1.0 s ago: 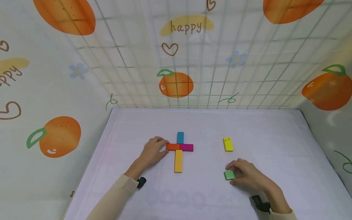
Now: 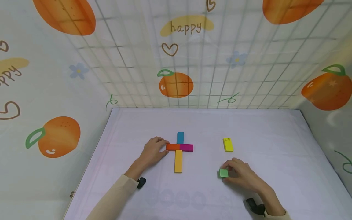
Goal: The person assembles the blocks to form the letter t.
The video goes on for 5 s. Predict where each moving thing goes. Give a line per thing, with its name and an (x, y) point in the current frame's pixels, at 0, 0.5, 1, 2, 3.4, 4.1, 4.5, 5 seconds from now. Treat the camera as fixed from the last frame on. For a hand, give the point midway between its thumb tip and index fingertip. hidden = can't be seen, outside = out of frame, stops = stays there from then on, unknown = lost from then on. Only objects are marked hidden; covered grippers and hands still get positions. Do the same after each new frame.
green square block: (224, 174) (213, 174) (201, 175) (186, 177) (182, 178) stops
right hand: (222, 175) (212, 176) (200, 177) (185, 179) (180, 181) (185, 177) (199, 166) (213, 156)

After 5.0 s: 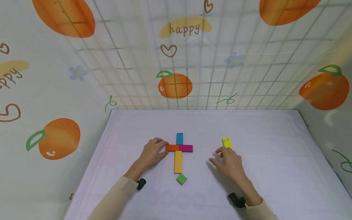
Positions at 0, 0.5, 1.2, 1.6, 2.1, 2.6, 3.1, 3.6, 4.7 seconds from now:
bright yellow rectangular block: (227, 144) (227, 145) (227, 144) (227, 144) (227, 143) (222, 147) (214, 155) (206, 164) (196, 179)
right hand: (212, 156) (225, 145) (226, 146) (228, 146) (228, 145) (224, 149) (215, 157) (207, 165) (197, 180)

